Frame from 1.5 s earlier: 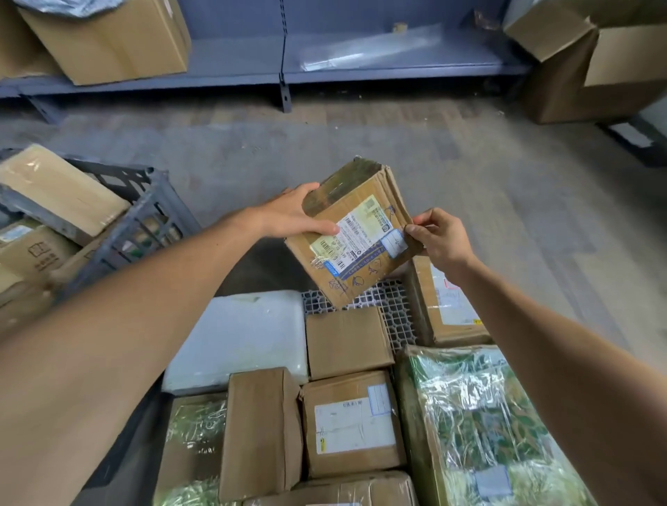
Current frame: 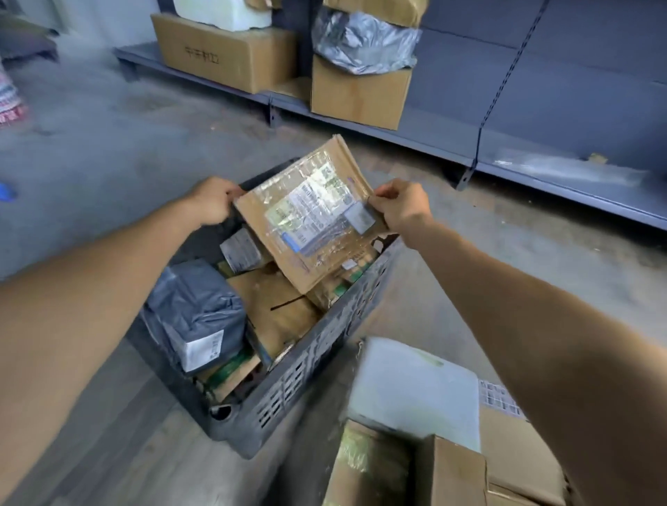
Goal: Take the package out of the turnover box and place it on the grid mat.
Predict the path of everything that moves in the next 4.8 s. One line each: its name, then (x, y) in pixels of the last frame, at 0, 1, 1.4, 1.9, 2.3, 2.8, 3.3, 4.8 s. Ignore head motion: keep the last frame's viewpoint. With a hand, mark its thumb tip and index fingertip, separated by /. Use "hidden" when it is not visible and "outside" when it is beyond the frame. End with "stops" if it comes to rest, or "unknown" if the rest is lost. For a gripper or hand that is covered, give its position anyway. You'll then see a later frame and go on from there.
large cardboard box with shipping label and blue markings: (310, 212) (329, 213) stops
small cardboard box with gray label: (245, 250) (228, 229) (280, 101) (493, 222) (547, 316) (532, 370) (426, 336) (389, 335)
left hand: (239, 202)/(243, 204) (238, 224)/(231, 195) (279, 48)/(270, 65) (481, 222)/(466, 203) (523, 325)/(524, 307) (516, 377)/(512, 364) (422, 320)/(411, 318) (385, 311)/(363, 317)
right hand: (371, 200)/(372, 199) (391, 177)/(393, 170) (302, 143)/(323, 105) (505, 246)/(509, 204) (561, 328)/(552, 298) (543, 383)/(532, 358) (437, 346)/(429, 326) (399, 338)/(397, 343)

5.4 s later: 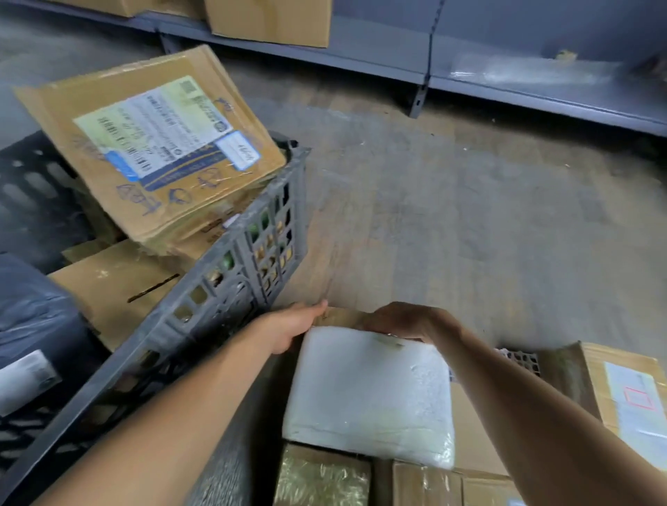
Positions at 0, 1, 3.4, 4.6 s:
flat cardboard box with green stripe: (212, 232) hidden (162, 238) (83, 219)
left hand: (330, 299)/(317, 312) (335, 242)/(310, 257) (192, 224)/(189, 228) outside/(71, 69)
right hand: (353, 325)/(367, 335) (468, 244)/(460, 259) (162, 226)/(162, 204) (168, 184)/(204, 144)

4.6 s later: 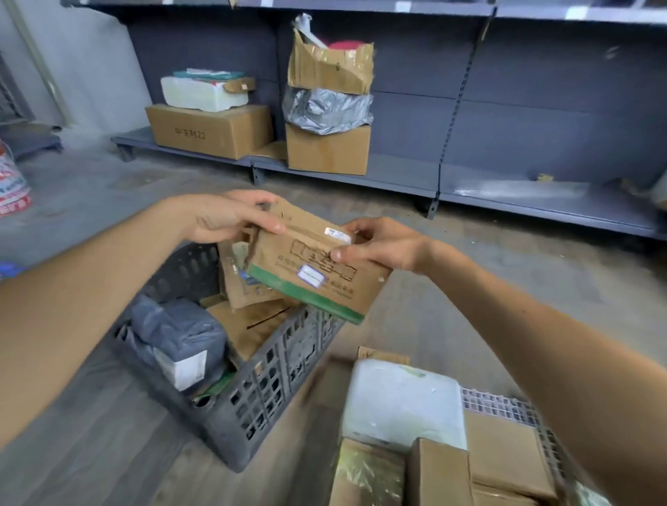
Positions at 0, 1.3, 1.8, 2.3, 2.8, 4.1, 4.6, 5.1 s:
flat cardboard box with green stripe: (316, 263) (466, 363) (457, 374) (460, 376) (460, 377) (455, 376) (460, 377) (470, 367)
left hand: (285, 239)/(293, 216) (444, 355)/(440, 341) (427, 354)/(424, 356) (431, 351)/(427, 352) (429, 348)/(415, 357) (384, 337)/(364, 345) (388, 344)/(375, 352) (429, 331)/(419, 345)
right hand: (332, 255)/(335, 241) (477, 368)/(473, 345) (471, 383)/(464, 357) (469, 354)/(473, 347) (485, 355)/(492, 369) (496, 348)/(498, 373) (488, 355)/(499, 380) (501, 360)/(500, 380)

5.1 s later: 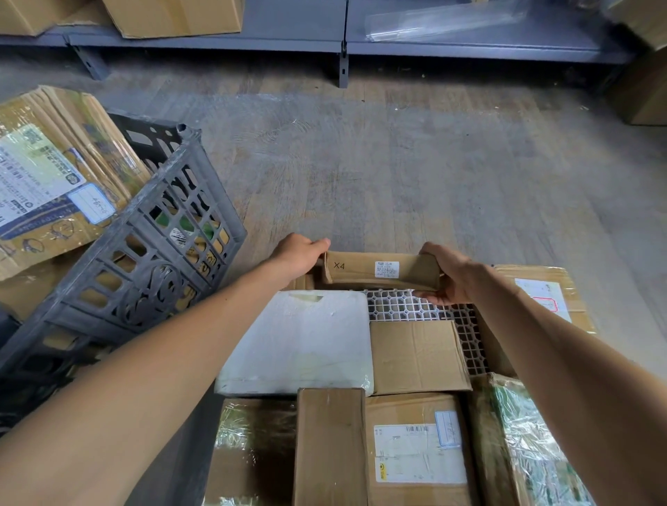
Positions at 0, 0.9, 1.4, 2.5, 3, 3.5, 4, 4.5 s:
flat cardboard box with green stripe: (380, 271) (384, 280) (378, 285) (403, 277) (414, 272) (419, 290) (413, 304) (426, 307)
left hand: (326, 239)/(316, 260) (343, 288)/(344, 256) (335, 271)/(338, 263) (374, 279)/(378, 247) (387, 287)/(380, 251) (392, 281)/(387, 264) (376, 293)/(381, 284) (386, 281)/(382, 281)
right hand: (416, 255)/(417, 276) (423, 304)/(419, 272) (420, 313)/(416, 278) (378, 277)/(370, 224) (398, 281)/(400, 217) (432, 297)/(419, 260) (414, 317)/(401, 275) (419, 258)/(426, 239)

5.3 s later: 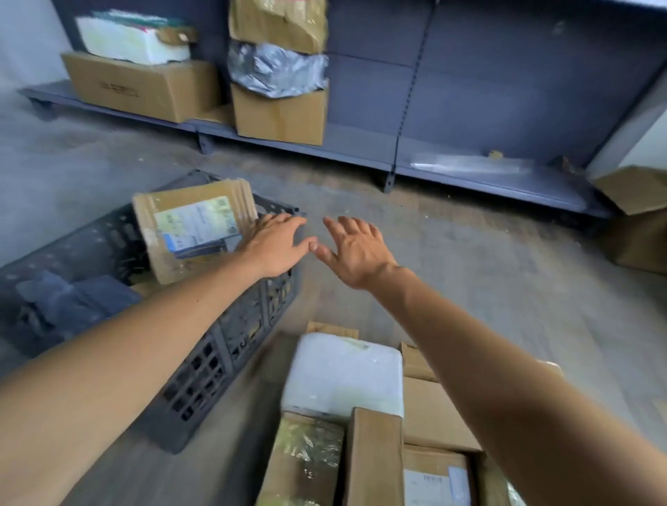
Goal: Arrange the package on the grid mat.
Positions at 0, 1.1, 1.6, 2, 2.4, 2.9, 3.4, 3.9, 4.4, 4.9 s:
gray plastic mailer package: (71, 303) (71, 303) (76, 326) (78, 321) (66, 276) (178, 200) (62, 297) (120, 340) stops
flat cardboard box with green stripe and tape: hidden (155, 246) (155, 246) (155, 246) (155, 246) (155, 246) (155, 246) (155, 246) (143, 235) (129, 223)
left hand: (315, 236)/(303, 215) (142, 292)/(138, 280) (91, 295)/(76, 286) (92, 290)/(56, 295) (83, 210)/(34, 210) (177, 128)/(137, 157) (112, 228)/(71, 247) (154, 303)/(130, 309) (169, 239)/(165, 227) (133, 202)/(103, 178)
right hand: (314, 243)/(329, 214) (150, 290)/(179, 275) (99, 317)/(132, 331) (95, 332)/(118, 341) (117, 276)/(137, 292) (234, 217)/(245, 225) (97, 301)/(133, 319) (165, 301)/(194, 300) (140, 241)/(155, 247) (132, 230)/(141, 234)

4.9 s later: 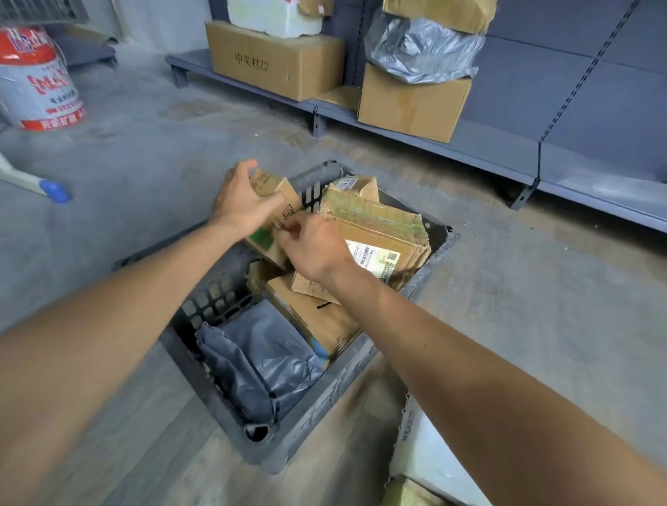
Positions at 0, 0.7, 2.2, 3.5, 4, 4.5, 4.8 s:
flat cardboard box with green stripe and tape: (273, 217) (435, 220) (574, 405) (627, 443) (609, 439) (611, 436) (626, 440)
left hand: (282, 195)/(255, 163) (438, 189)/(474, 114) (565, 402)/(568, 370) (608, 444)/(614, 411) (595, 443)/(597, 412) (611, 445)/(592, 411) (615, 467)/(615, 406)
right hand: (283, 231)/(287, 235) (458, 247)/(478, 151) (602, 420)/(584, 379) outside/(665, 441) (663, 450)/(646, 436) (664, 442)/(656, 428) outside

